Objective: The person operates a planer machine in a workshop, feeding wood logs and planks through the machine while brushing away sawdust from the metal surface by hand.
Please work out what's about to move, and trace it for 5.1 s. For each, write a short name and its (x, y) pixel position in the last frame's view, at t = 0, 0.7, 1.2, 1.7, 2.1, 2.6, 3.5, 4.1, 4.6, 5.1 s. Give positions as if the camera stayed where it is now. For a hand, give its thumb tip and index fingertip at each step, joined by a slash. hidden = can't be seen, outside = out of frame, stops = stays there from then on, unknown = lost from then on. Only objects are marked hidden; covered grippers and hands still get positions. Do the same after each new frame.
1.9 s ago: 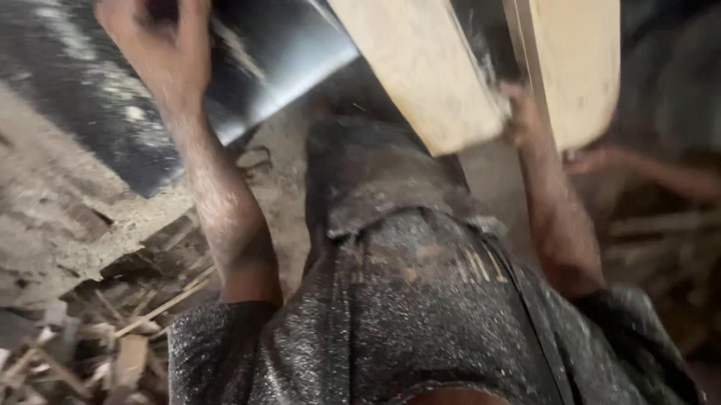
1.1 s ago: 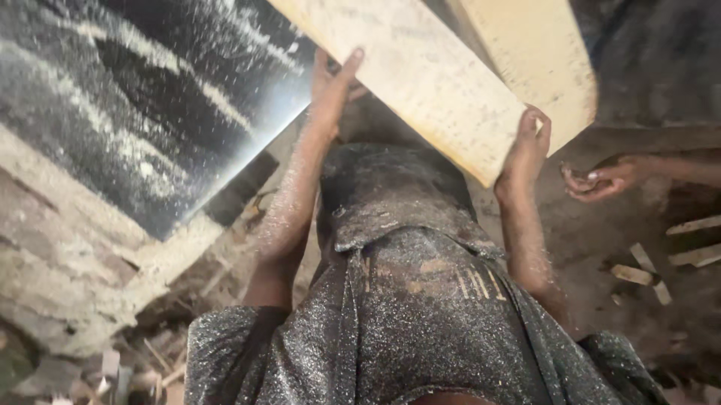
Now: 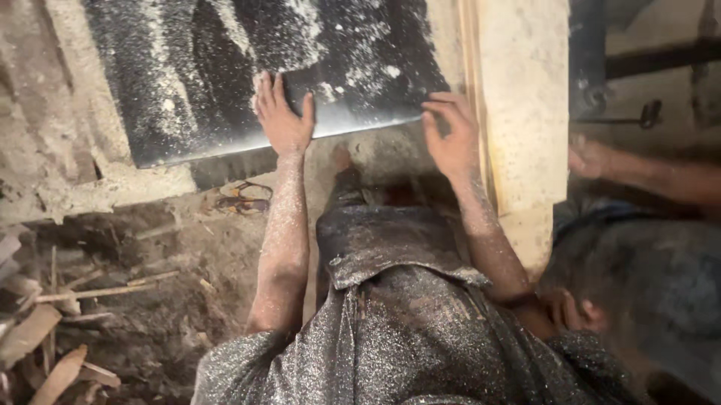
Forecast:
yellowish squared timber block: hidden hidden outside outside outside outside (334, 55) (272, 0) outside hidden
pale plank with dark speckles: hidden hidden hidden hidden hidden hidden hidden (387, 55) (408, 63) outside
left hand: (308, 95)/(276, 74) (304, 75)/(275, 54) (308, 62)/(277, 47) outside outside outside (383, 160)/(307, 114) (355, 122)/(306, 39) (364, 31)/outside outside
right hand: (426, 116)/(428, 105) (358, 82)/(363, 44) (358, 55)/(371, 27) outside outside (316, 19)/outside (364, 184)/(377, 125) (415, 172)/(452, 116) (407, 187)/(445, 137) (429, 107)/(478, 72)

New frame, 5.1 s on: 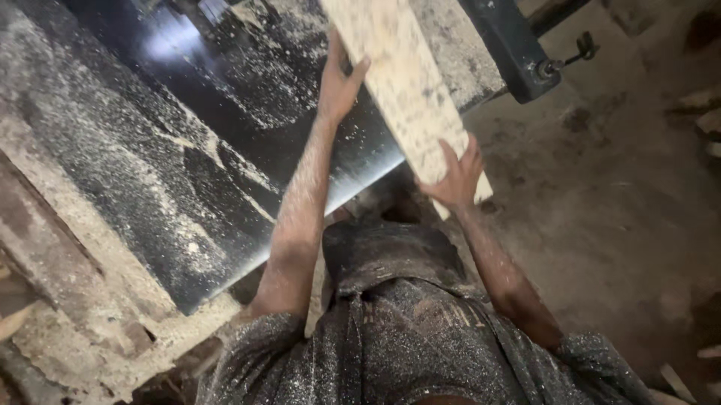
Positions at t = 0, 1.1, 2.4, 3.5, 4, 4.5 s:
yellowish squared timber block: hidden hidden hidden (240, 53) (246, 71) (264, 135)
pale plank with dark speckles: (406, 96) (387, 44) stops
left hand: (368, 58)/(333, 23) (260, 207)/(238, 204) (225, 105)/(214, 105) unknown
right hand: (417, 180)/(441, 141) (355, 172)/(343, 158) (265, 86)/(276, 53) (246, 43)/(254, 27) (242, 78)/(254, 53) (273, 173)/(284, 135)

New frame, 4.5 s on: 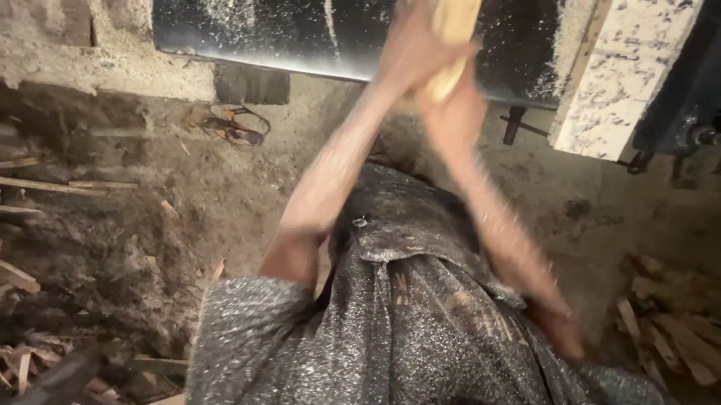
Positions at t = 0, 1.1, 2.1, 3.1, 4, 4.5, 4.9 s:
yellowish squared timber block: (453, 39) outside hidden hidden hidden hidden hidden
cream plank with brown stain: hidden (497, 48) outside outside stops
left hand: (475, 55)/outside outside outside outside outside outside outside
right hand: (412, 83)/(458, 49) (446, 162)/(503, 117) (536, 59)/(613, 21) (452, 31)/outside outside outside (454, 2)/outside

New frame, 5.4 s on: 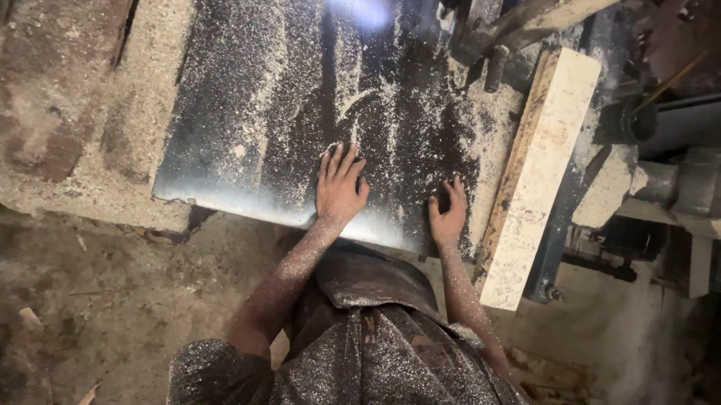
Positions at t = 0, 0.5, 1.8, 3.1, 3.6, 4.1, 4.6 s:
left hand: (361, 179)/(361, 161) (366, 169)/(366, 151) (348, 186)/(348, 173) (366, 191)/(360, 178) (198, 214)/(196, 206) unknown
right hand: (433, 198)/(446, 182) (436, 193)/(450, 177) (425, 199)/(433, 186) (407, 195)/(417, 180) (440, 199)/(457, 187) (324, 190)/(332, 164) (417, 196)/(419, 188)

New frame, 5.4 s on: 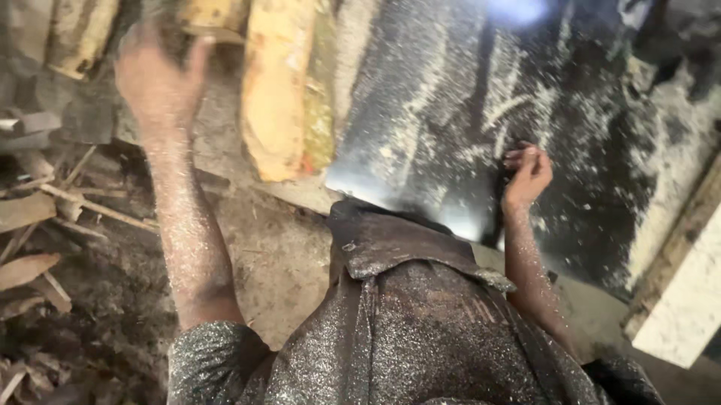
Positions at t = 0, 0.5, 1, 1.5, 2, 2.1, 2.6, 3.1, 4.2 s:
large orange log with mossy bark: (287, 84) (241, 48) (234, 49) (233, 50) (260, 57) (284, 43) (406, 77) (483, 72) (471, 68)
smaller orange split log: (214, 17) (214, 17) (214, 17) (214, 17) hidden hidden hidden (205, 11) outside
left hand: (214, 47)/(157, 11) (228, 61)/(197, 72) (225, 71)/(191, 81) (212, 63)/(196, 68) (272, 64)/(224, 52) (309, 67)/(272, 50) (347, 122)/(307, 84) (228, 39)/(147, 5) (313, 14)/outside
right hand: (531, 151)/(522, 149) (524, 179)/(524, 186) (522, 176)/(524, 184) (525, 171)/(527, 179) (523, 165)/(523, 176) (528, 165)/(523, 174) (523, 170)/(506, 172) (461, 171)/(460, 168) (462, 190)/(463, 188)

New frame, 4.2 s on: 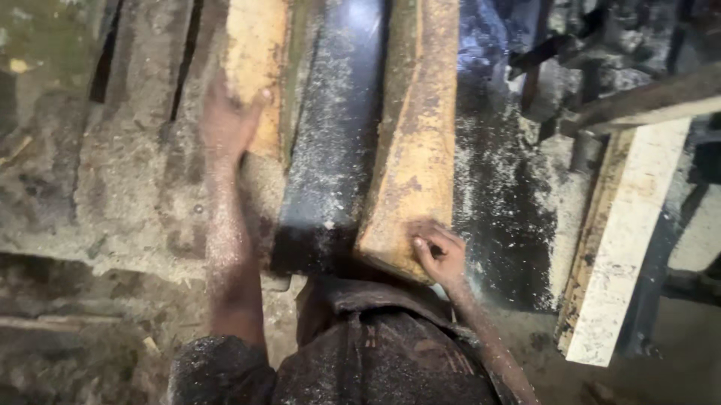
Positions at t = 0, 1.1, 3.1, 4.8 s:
smaller orange split log: (261, 68) (249, 80) stops
white-faced wood slab: (28, 56) hidden (262, 79) (238, 14)
right hand: (418, 238)/(419, 236) (405, 247)/(403, 243) (411, 196)/(410, 194) (260, 149)/(271, 95)

